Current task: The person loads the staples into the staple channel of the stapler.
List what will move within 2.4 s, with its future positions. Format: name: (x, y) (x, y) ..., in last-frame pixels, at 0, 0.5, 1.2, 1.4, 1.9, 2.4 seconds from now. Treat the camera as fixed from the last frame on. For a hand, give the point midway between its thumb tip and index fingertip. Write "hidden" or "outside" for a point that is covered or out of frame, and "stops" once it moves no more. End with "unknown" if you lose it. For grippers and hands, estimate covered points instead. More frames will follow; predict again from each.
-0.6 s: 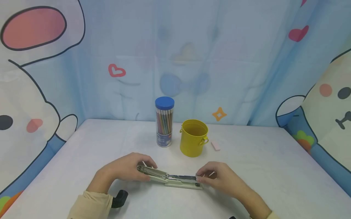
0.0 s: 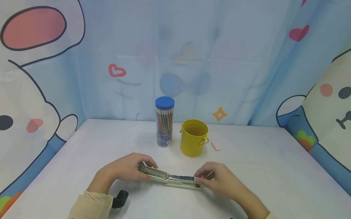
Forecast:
cream stapler: (171, 179) (171, 179) (170, 179) (171, 179) (173, 179) (180, 179)
left hand: (165, 171) (165, 172) (159, 171) (158, 171) (165, 165) (197, 165)
right hand: (204, 177) (204, 179) (210, 183) stops

